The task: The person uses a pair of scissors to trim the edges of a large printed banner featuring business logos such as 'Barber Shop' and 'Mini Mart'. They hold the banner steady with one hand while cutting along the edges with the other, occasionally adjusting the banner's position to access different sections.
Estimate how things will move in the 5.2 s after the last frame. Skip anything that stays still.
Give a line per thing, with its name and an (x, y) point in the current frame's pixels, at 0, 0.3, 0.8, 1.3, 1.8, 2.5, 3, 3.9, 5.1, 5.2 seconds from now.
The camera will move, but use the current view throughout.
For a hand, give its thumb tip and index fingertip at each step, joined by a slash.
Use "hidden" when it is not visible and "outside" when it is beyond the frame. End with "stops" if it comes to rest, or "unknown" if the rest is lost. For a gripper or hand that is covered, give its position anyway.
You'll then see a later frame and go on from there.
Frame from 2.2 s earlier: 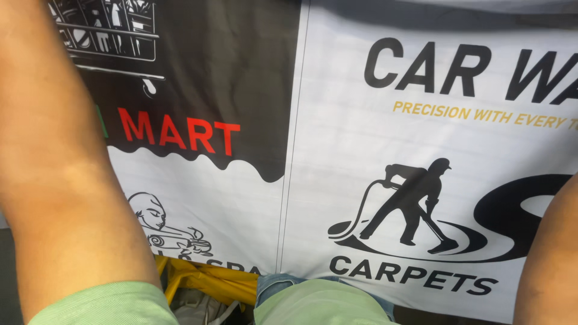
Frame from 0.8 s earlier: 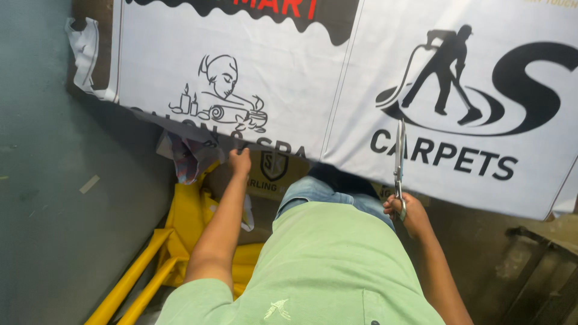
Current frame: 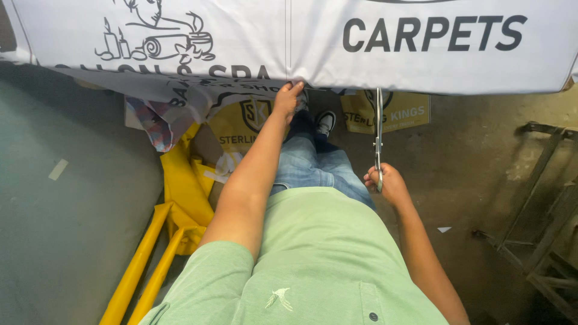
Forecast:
large metal scissors: (378, 143) (382, 142) (332, 131) (310, 127) (310, 133) (294, 113) (291, 99) (292, 97) (289, 68) (288, 62)
white banner printed with logos: (294, 45) (291, 46) (285, 46) (271, 54) (278, 59) (266, 60) (264, 60) stops
left hand: (308, 83)/(304, 80) (305, 84)/(294, 82) (290, 72)/(287, 76) (287, 79)/(287, 81) (287, 71)/(288, 70) (280, 82)/(287, 83) (280, 83)/(287, 83) (280, 84)/(281, 85) (278, 84)/(289, 80) (279, 83)/(284, 83)
right hand: (370, 180)/(370, 178) (372, 178)/(371, 175) (330, 170)/(329, 167) (306, 163)/(305, 163) (310, 171)/(309, 166) (289, 150)/(290, 148) (281, 132)/(285, 134) (284, 128)/(287, 133) (283, 101)/(284, 104) (281, 90)/(281, 92)

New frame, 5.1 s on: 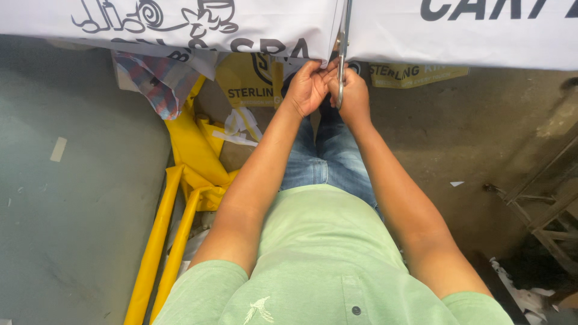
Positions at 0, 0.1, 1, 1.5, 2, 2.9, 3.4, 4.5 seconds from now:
large metal scissors: (343, 43) (344, 35) (348, 3) outside outside outside outside outside
white banner printed with logos: (303, 29) (302, 28) (301, 21) (303, 16) (300, 12) outside outside outside
left hand: (325, 63)/(339, 56) (326, 62)/(333, 61) (323, 64)/(329, 61) (323, 65)/(333, 61) (322, 65)/(323, 67) (313, 65)/(318, 66) (310, 63)/(311, 67) outside
right hand: (332, 88)/(332, 91) (331, 76)/(331, 77) (336, 45)/(342, 54) (338, 34)/(341, 44) (342, 8)/(347, 14) outside outside outside

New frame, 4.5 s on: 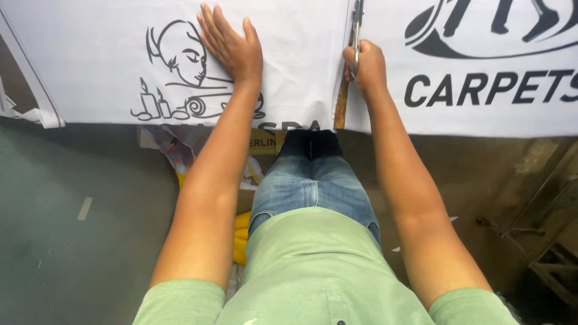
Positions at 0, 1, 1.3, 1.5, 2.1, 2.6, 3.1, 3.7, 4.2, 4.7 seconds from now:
large metal scissors: (358, 23) outside outside outside outside outside outside outside outside outside
white banner printed with logos: (294, 65) (310, 27) (312, 26) (310, 24) (310, 20) (309, 21) (307, 18) (310, 12) (307, 9) outside
left hand: (244, 17)/(212, 0) (249, 32)/(221, 11) (249, 33)/(221, 12) (248, 31)/(221, 11) (248, 29)/(221, 11) (250, 32)/(223, 13) stops
right hand: (348, 59)/(353, 64) (354, 35)/(356, 40) (355, 20)/(357, 26) outside outside outside outside outside outside outside

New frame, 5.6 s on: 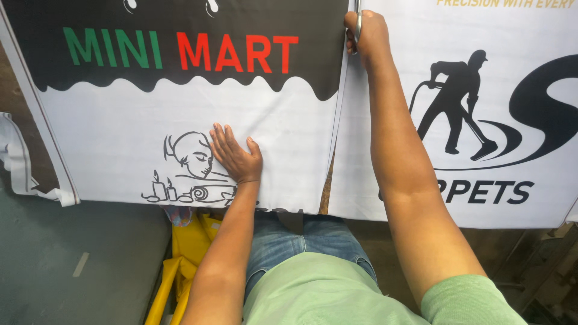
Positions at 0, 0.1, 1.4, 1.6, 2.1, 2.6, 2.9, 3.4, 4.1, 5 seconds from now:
large metal scissors: (358, 20) (357, 18) (332, 121) (305, 188) (171, 243) (107, 253) (96, 245) (91, 250) (103, 255) (91, 247)
white banner printed with logos: (280, 107) (280, 105) (211, 140) (208, 156) (167, 193) (163, 198) (165, 200) (166, 199) (172, 197) (156, 203)
left hand: (247, 143)/(227, 131) (247, 144)/(227, 132) (248, 143)/(223, 132) (248, 148)/(224, 133) (78, 202)/(55, 192) (50, 207)/(50, 209) (54, 208)/(52, 209) (61, 211)/(55, 225) (60, 207)/(67, 197) (56, 212)/(67, 209)
right hand: (351, 30)/(358, 33) (350, 29)/(358, 32) (324, 160)/(326, 164) (292, 221)/(293, 220) (174, 283)/(175, 280) (114, 289)/(115, 286) (104, 281)/(108, 276) (96, 287)/(100, 284) (109, 292)/(114, 286) (96, 285)/(99, 280)

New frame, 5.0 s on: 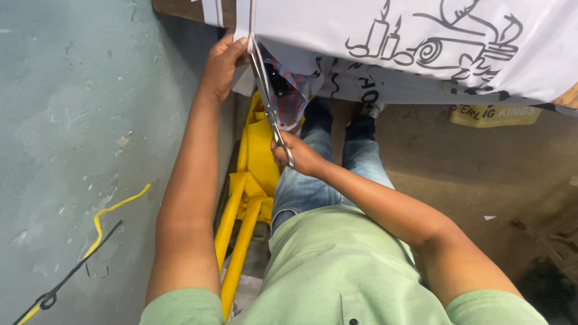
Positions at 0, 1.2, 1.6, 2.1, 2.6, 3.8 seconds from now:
large metal scissors: (271, 110) (263, 95) (251, 75) stops
white banner printed with logos: (406, 47) (388, 51) (383, 52) stops
left hand: (246, 45)/(254, 47) (244, 44)/(243, 64) (242, 50)/(235, 68) stops
right hand: (278, 159)/(276, 155) (264, 145)/(262, 141) (243, 119)/(243, 120) (244, 113)/(244, 115) (244, 113)/(245, 116) (242, 110)/(250, 119)

